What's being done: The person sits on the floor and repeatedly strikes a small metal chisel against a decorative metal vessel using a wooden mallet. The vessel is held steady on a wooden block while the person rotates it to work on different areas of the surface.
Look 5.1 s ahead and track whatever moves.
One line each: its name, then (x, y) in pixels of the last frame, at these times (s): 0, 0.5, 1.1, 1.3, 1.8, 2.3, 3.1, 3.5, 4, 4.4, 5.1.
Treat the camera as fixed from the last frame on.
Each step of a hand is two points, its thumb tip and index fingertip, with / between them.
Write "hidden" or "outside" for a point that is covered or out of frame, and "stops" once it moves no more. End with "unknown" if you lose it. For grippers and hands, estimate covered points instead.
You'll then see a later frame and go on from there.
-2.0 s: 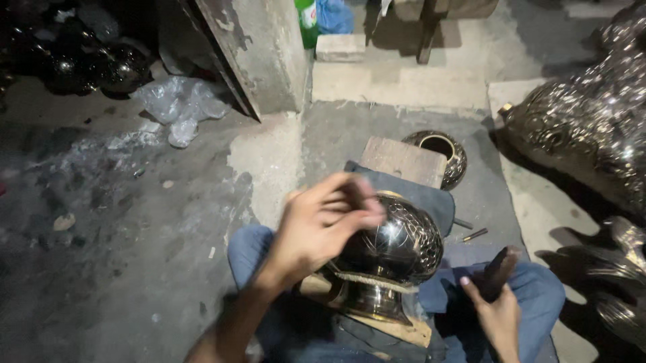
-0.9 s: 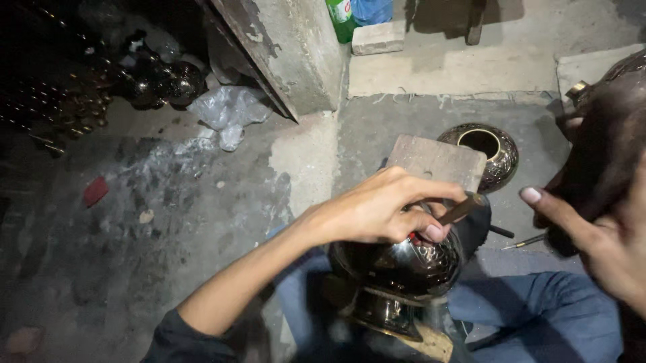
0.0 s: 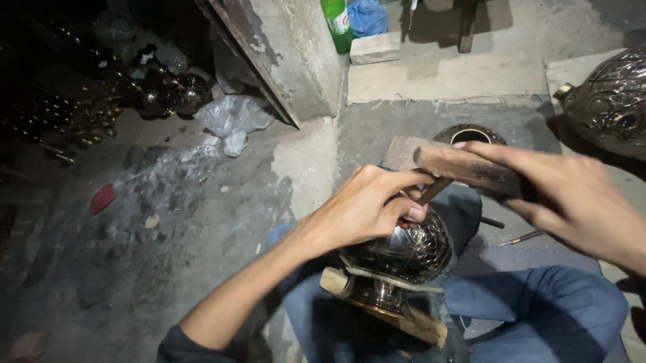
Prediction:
small metal chisel: (431, 193) (400, 185) (369, 187) (380, 177) (454, 196) (469, 204) (487, 262) (482, 237) (453, 200) (432, 190) (392, 194)
wooden mallet stick: (470, 169) (425, 110) (443, 149) (561, 187) (565, 238) (600, 166) (587, 282) (582, 253) (536, 168) (516, 112) (410, 76)
left hand: (414, 209)/(429, 185) (393, 202)/(404, 181) (385, 196)/(381, 188) (396, 207)/(394, 187) (433, 221)/(456, 194) (445, 225)/(473, 197) (449, 265)/(507, 256) (446, 241)/(490, 229) (430, 215)/(458, 197) (407, 210)/(428, 186) (399, 214)/(398, 200)
right hand: (499, 199)/(489, 133) (456, 147)/(416, 76) (461, 186)/(420, 112) (529, 219)/(545, 182) (554, 264)/(575, 255) (543, 210)/(561, 210) (541, 283)/(552, 259) (562, 272)/(567, 240) (526, 211)/(524, 164) (504, 170)/(510, 131) (483, 141)/(438, 104)

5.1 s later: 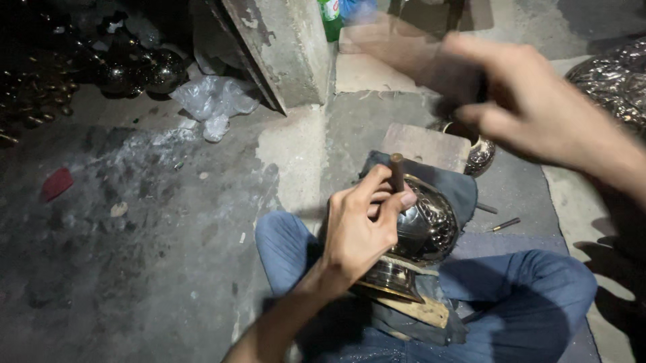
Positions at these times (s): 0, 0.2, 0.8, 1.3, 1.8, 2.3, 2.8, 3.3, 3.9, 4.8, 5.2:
small metal chisel: (398, 176) (363, 166) (472, 200) (479, 216) (486, 236) (485, 244) (475, 233) (468, 216) (449, 189) (390, 204) (413, 187)
wooden mallet stick: (419, 58) (487, 134) (556, 228) (563, 237) (585, 269) (575, 316) (563, 256) (585, 222) (559, 140) (389, 160) (586, 205)
left hand: (405, 196)/(403, 183) (382, 173)/(376, 160) (450, 209)/(485, 192) (453, 225)/(492, 199) (460, 246)/(500, 233) (455, 250)/(503, 240) (449, 240)/(492, 228) (435, 220)/(479, 201) (423, 205)/(428, 196) (396, 208)/(396, 211) (422, 196)/(430, 179)
right hand: (486, 126)/(445, 88) (526, 183)/(508, 111) (515, 250)/(528, 238) (542, 239)/(559, 220) (517, 265)/(567, 233) (536, 271)/(572, 248) (530, 250)/(556, 229) (530, 235)/(550, 216) (543, 174)/(533, 105) (480, 132)/(426, 141) (529, 211)/(571, 179)

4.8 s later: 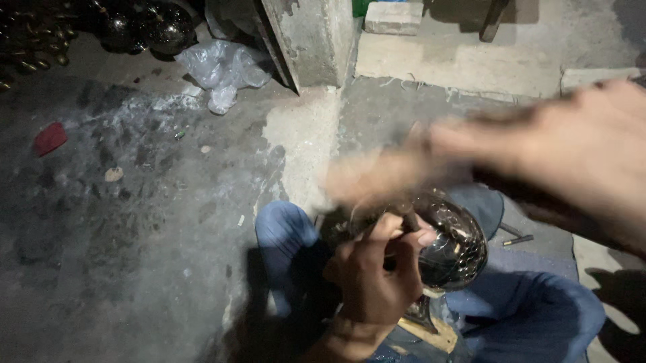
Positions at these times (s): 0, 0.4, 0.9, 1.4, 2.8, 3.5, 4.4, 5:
small metal chisel: (411, 222) (445, 214) (513, 250) (510, 282) (485, 259) (407, 231) (395, 242) (385, 238)
wooden mallet stick: (414, 169) (630, 252) outside (602, 316) (591, 265) (386, 207) (329, 211) (358, 197)
left hand: (418, 228)/(416, 230) (456, 228)/(466, 206) (481, 262)/(528, 243) (499, 280)/(535, 284) (431, 248)/(481, 243) (406, 231)/(413, 230) (410, 250)/(410, 248) (401, 238)/(401, 241)
right hand: (526, 155)/(459, 153) (560, 246)/(617, 219) (582, 286)/(594, 265) (572, 319)/(616, 285) (569, 279)/(613, 237) (495, 179)/(415, 168) (442, 161)/(359, 156) (430, 178)/(355, 130)

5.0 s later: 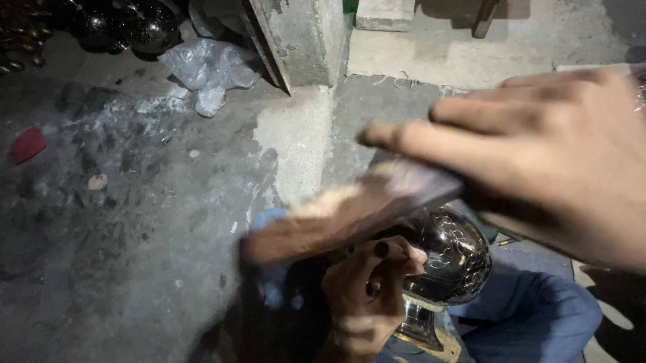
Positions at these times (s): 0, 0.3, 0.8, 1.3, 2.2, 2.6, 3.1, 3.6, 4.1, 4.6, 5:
small metal chisel: (386, 251) (389, 248) (397, 245) (378, 246) (407, 227) (463, 212) (462, 214) (446, 219) (478, 234) (523, 256) (524, 285)
wooden mallet stick: (358, 214) (350, 225) (372, 222) (334, 221) (570, 289) (574, 222) (459, 142) (434, 164) (513, 193) (638, 235) (621, 302)
left hand: (403, 251)/(402, 255) (401, 250)/(408, 252) (400, 246)/(414, 248) (396, 252)/(402, 257) (427, 241)/(425, 235) (458, 231)/(460, 216) (452, 235)/(456, 223) (452, 233)/(443, 225) (466, 262)/(466, 250) (489, 271)/(528, 241) (482, 279)/(527, 273)
right hand: (433, 192)/(354, 145) (449, 179)/(347, 160) (488, 174)/(397, 177) (449, 178)/(352, 152) (529, 280)/(545, 291) (522, 249)/(532, 263) (542, 181)/(509, 138) (529, 174)/(482, 126) (579, 214)/(552, 149) (575, 269)/(608, 220) (560, 294)/(598, 278)

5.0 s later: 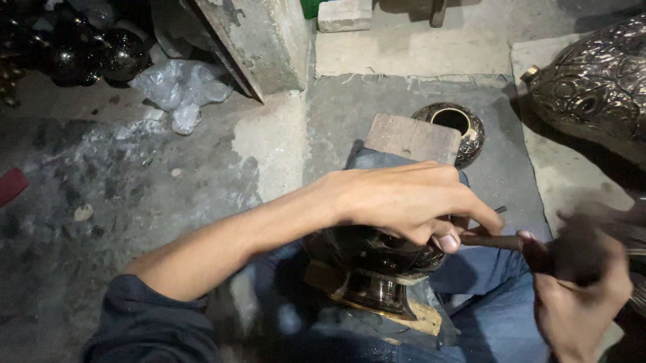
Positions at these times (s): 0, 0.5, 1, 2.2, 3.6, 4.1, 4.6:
small metal chisel: (489, 242) (485, 265) (496, 250) (410, 213) (485, 230) (483, 252) (421, 205)
wooden mallet stick: (583, 247) (586, 293) (593, 287) (552, 96) (539, 225) (578, 255) (595, 245)
left hand: (450, 243)/(490, 231) (455, 257)/(482, 269) (469, 260)/(518, 253) (410, 223)/(411, 222) (438, 238)/(493, 211) (444, 250)/(506, 240) (421, 221)/(440, 205)
right hand: (531, 250)/(561, 228) (529, 257)/(579, 253) (536, 266)/(556, 273) (512, 158)/(506, 123) (544, 256)/(548, 225) (515, 245)/(537, 245) (515, 245)/(526, 247)

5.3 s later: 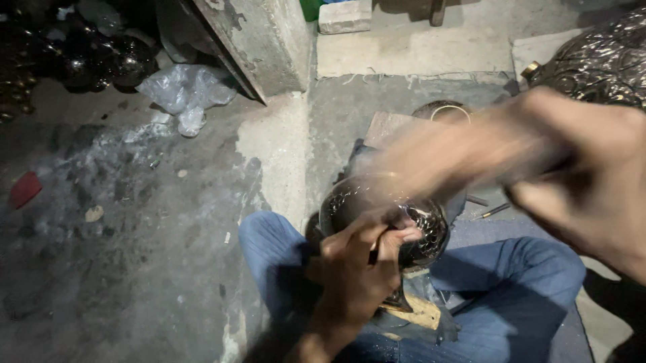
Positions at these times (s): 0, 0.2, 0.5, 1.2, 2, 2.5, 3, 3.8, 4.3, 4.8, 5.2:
small metal chisel: (396, 221) (406, 219) (421, 216) (461, 208) (477, 245) (423, 190) (455, 203) (428, 195) (397, 210) (392, 214) (425, 195)
wooden mallet stick: (464, 156) (356, 246) (399, 199) (560, 172) (571, 245) (522, 211) (588, 201) (572, 96) (353, 181) (416, 157) (570, 100)
left hand: (395, 230)/(400, 220) (382, 237)/(390, 230) (401, 232)/(411, 229) (432, 224)/(449, 208) (435, 243)/(493, 232) (410, 209)/(431, 192) (430, 214)/(447, 189) (407, 221)/(420, 193) (393, 219)/(401, 214) (405, 219)/(410, 215) (410, 206)/(418, 194)
right hand: (516, 186)/(490, 129) (452, 187)/(413, 156) (497, 167)/(439, 140) (563, 208)/(528, 159) (510, 238)/(523, 229) (487, 237)/(498, 233) (550, 187)/(570, 180) (532, 164)/(514, 139) (450, 166)/(410, 131) (501, 172)/(456, 111) (546, 166)/(530, 145)

